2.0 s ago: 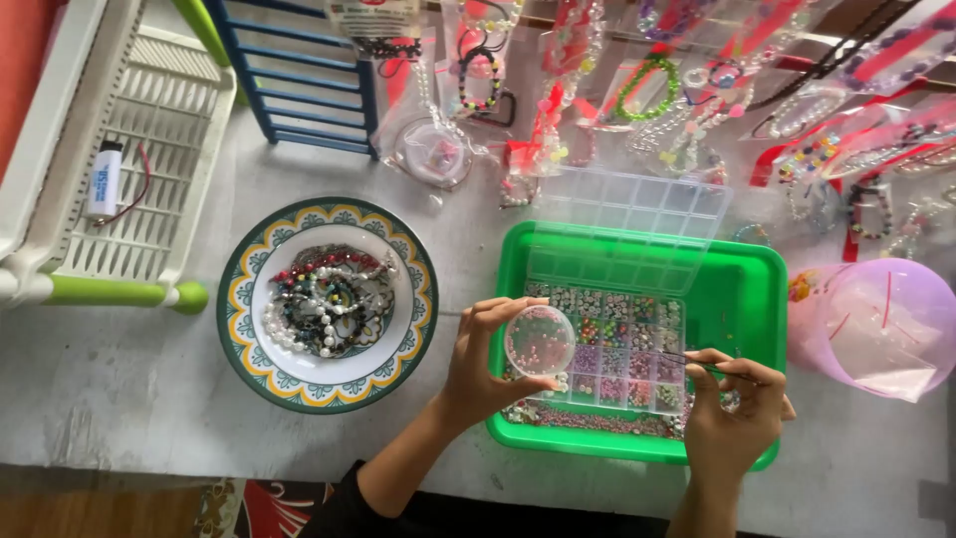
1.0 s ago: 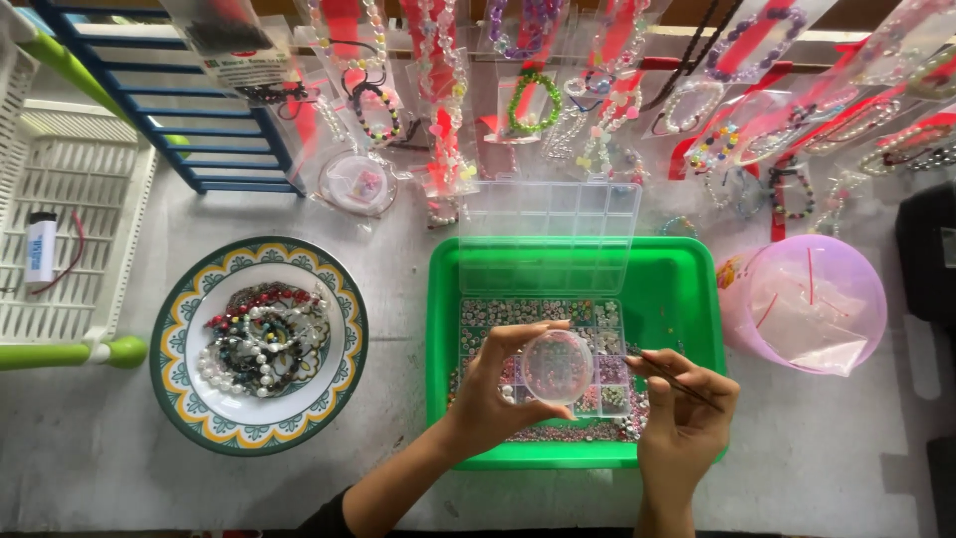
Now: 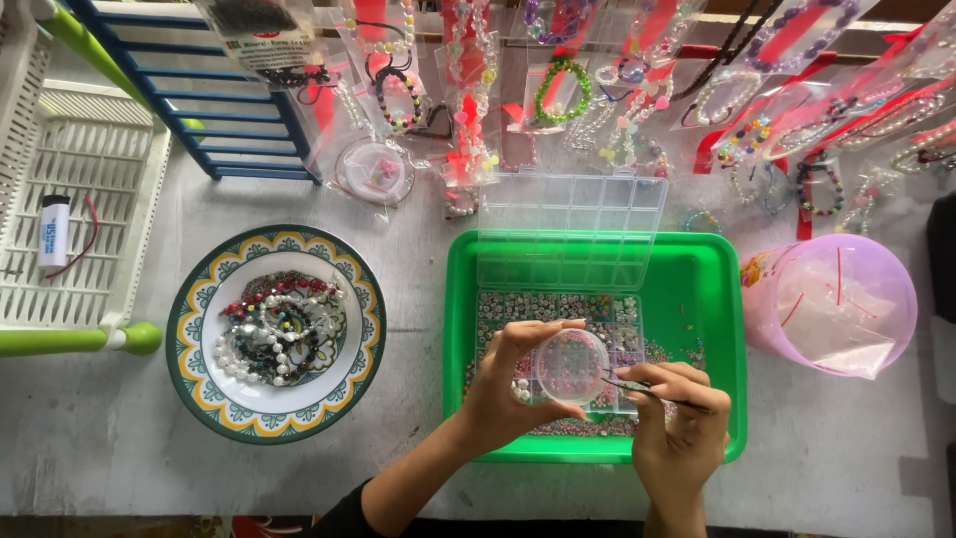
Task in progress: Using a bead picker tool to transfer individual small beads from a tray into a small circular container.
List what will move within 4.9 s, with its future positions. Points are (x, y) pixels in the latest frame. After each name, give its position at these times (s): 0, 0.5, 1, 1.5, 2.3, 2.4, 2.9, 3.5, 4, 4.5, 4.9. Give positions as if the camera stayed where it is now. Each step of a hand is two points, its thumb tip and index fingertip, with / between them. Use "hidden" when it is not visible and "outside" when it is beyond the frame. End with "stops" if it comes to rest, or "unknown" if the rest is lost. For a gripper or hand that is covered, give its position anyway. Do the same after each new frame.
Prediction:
dark metal tweezers: (653, 392) (671, 392) (676, 367) (639, 396) (701, 398) (650, 410) (651, 413) (650, 407) (593, 401) stops
right hand: (643, 386)/(665, 398) (655, 382)/(677, 396) (657, 367)/(674, 367) (628, 389)/(648, 399) (674, 391)/(697, 399) (644, 401)/(655, 412) (648, 407)/(657, 414) (643, 403)/(661, 411) (586, 391)/(588, 399) (588, 393)/(592, 394) (589, 399)/(598, 406)

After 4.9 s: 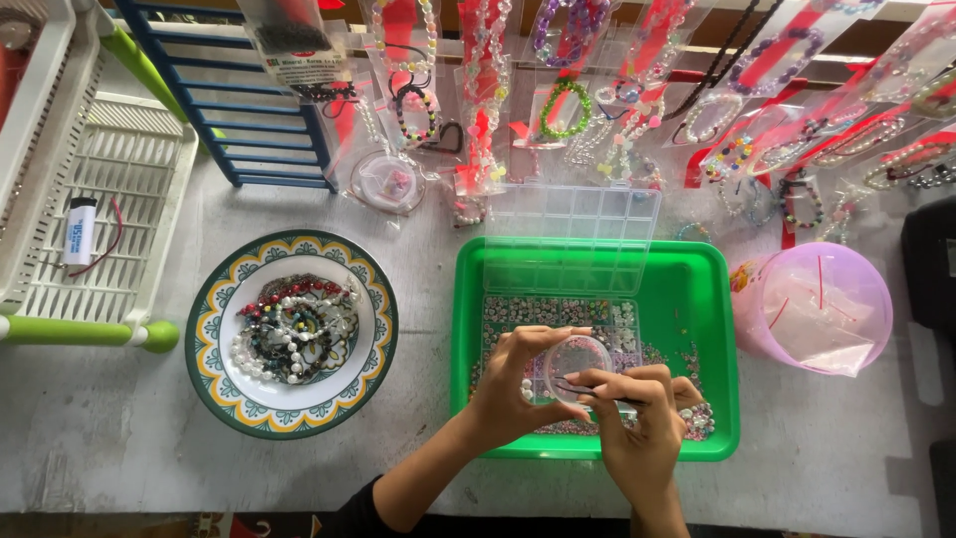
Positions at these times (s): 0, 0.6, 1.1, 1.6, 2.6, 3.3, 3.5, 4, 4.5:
small round clear plastic container: (578, 369) (493, 337) (505, 353) (503, 352) (498, 353) (498, 353) (499, 353) (495, 348) (493, 347)
dark metal tweezers: (600, 393) (591, 375) (536, 369) (538, 367) (514, 368) (515, 362) (515, 363) (559, 372) (574, 364)
left hand: (586, 423)/(567, 339) (513, 382)/(477, 309) (521, 398)/(488, 329) (521, 398)/(486, 329) (511, 396)/(484, 326) (511, 396)/(484, 327) (514, 395)/(485, 328) (514, 390)/(478, 323) (512, 387)/(479, 324)
right hand: (593, 388)/(602, 395) (572, 374)/(587, 373) (521, 370)/(529, 365) (529, 362)/(537, 362) (508, 364)/(511, 366) (501, 358)/(512, 362) (501, 358)/(510, 360) (546, 373)/(563, 370) (550, 364)/(565, 363)

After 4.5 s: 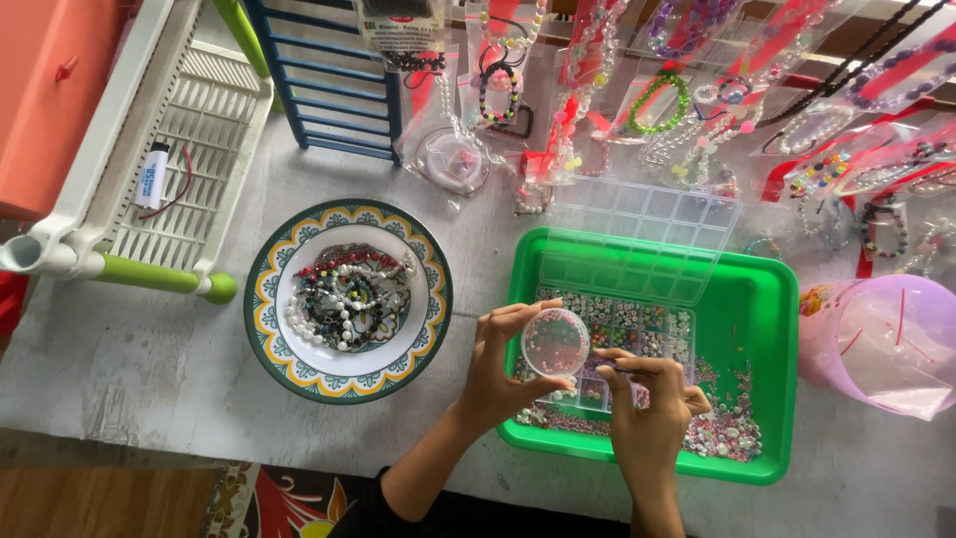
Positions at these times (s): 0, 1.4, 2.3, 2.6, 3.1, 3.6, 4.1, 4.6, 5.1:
right hand: (605, 366)/(621, 367) (612, 352)/(622, 359) (615, 360)/(624, 365) (612, 373)/(621, 380) (608, 365)/(627, 364) (604, 360)/(615, 350) (607, 358)/(622, 350) (612, 352)/(613, 354) (627, 366)/(650, 373)

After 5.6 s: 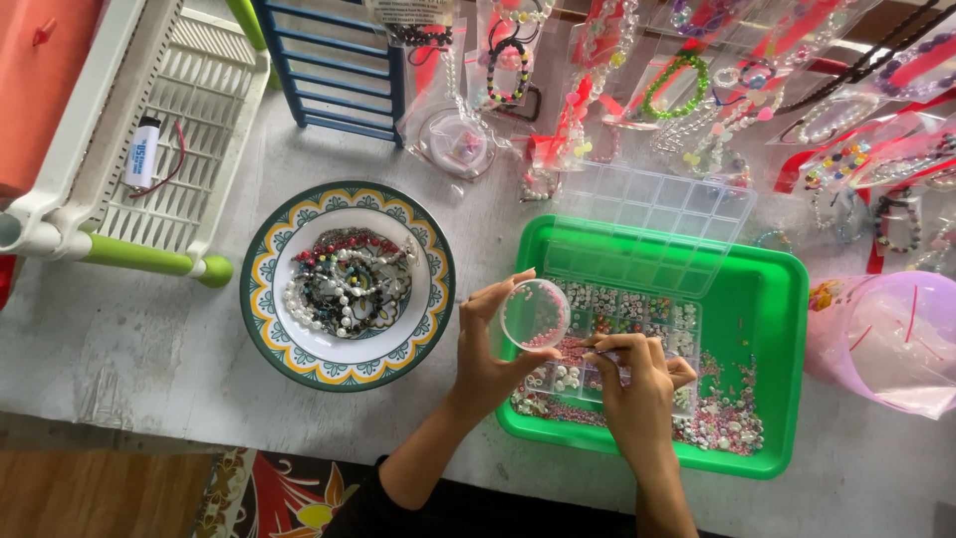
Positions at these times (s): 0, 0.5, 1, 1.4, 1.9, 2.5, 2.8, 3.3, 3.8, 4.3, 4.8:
small round clear plastic container: (535, 314) (537, 316) (568, 344) (568, 349) (528, 312) (542, 330) (543, 331) (545, 331) (577, 351) (590, 374) (589, 373)
dark metal tweezers: (605, 354) (611, 354) (706, 360) (631, 372) (607, 350) (603, 341) (593, 332) (625, 344) (700, 404) (656, 394) (714, 407)
left hand: (557, 356)/(512, 290) (560, 360)/(515, 293) (580, 396)/(557, 312) (582, 401)/(557, 316) (551, 357)/(508, 281) (563, 375)/(527, 297) (565, 377)/(527, 298) (567, 379)/(532, 300) (589, 399)/(568, 317) (599, 428)/(588, 339) (598, 429)/(588, 339)
right hand: (593, 355)/(603, 347) (596, 351)/(606, 348) (690, 357)/(720, 360) (619, 372)/(638, 370) (589, 350)/(603, 347) (594, 339)/(609, 338) (586, 328)/(597, 331) (615, 338)/(631, 344) (694, 400)/(703, 406) (647, 392)/(663, 397) (709, 403)/(727, 416)

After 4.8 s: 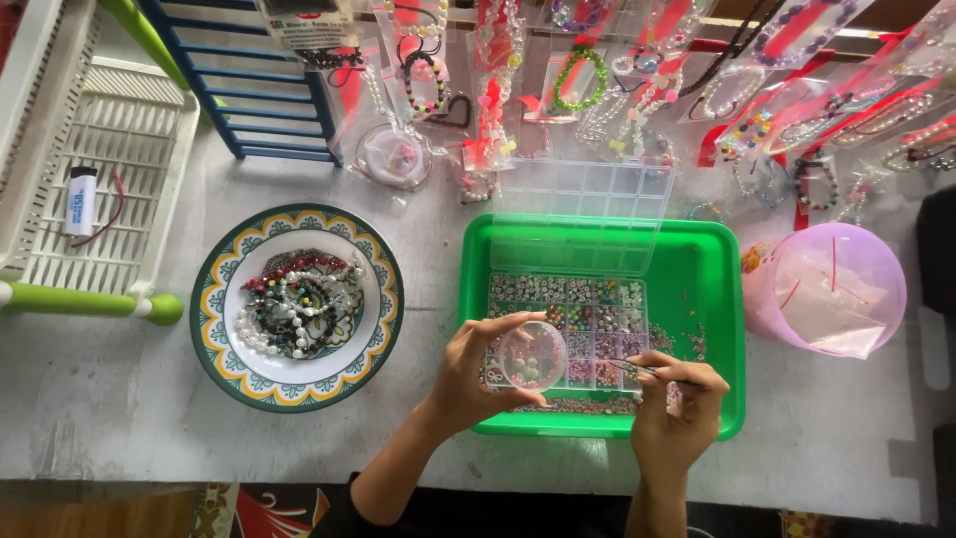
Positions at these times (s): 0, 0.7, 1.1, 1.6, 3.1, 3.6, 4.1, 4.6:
small round clear plastic container: (532, 356) (530, 356) (530, 353) (532, 352) (511, 338) (518, 342) stops
dark metal tweezers: (656, 374) (594, 356) (624, 366) (661, 373) (586, 345) (579, 341) (590, 354) (584, 362)
left hand: (547, 409)/(527, 324) (544, 406)/(523, 323) (544, 408)/(521, 321) (546, 405)/(524, 321) (529, 385)/(499, 308) (536, 387)/(506, 310) stops
right hand: (651, 370)/(668, 380) (586, 352)/(593, 355) (620, 356)/(624, 368) (646, 365)/(661, 372) (573, 341)/(585, 342) (566, 333)/(569, 336) (586, 348)/(592, 352) (577, 354)/(580, 358)

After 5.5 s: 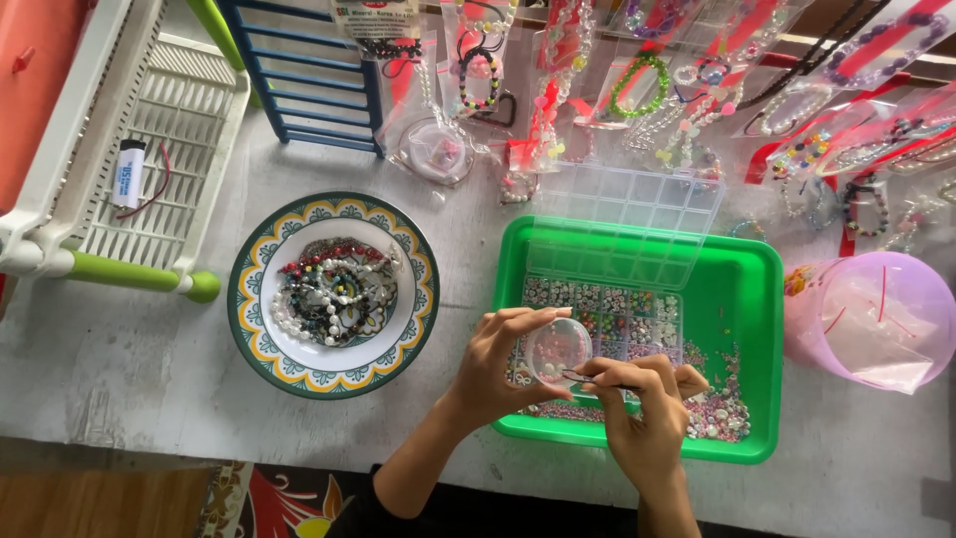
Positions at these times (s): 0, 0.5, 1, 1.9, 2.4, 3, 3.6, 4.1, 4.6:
dark metal tweezers: (606, 384) (657, 389) (605, 398) (602, 396) (609, 398) (663, 382) (598, 399) (657, 399) (646, 396)
right hand: (596, 377)/(600, 377) (645, 382)/(643, 384) (599, 386)/(602, 391) (597, 386)/(595, 389) (614, 385)/(608, 396) (653, 375)/(667, 380) (594, 383)/(590, 397) (653, 382)/(650, 397) (634, 383)/(642, 391)

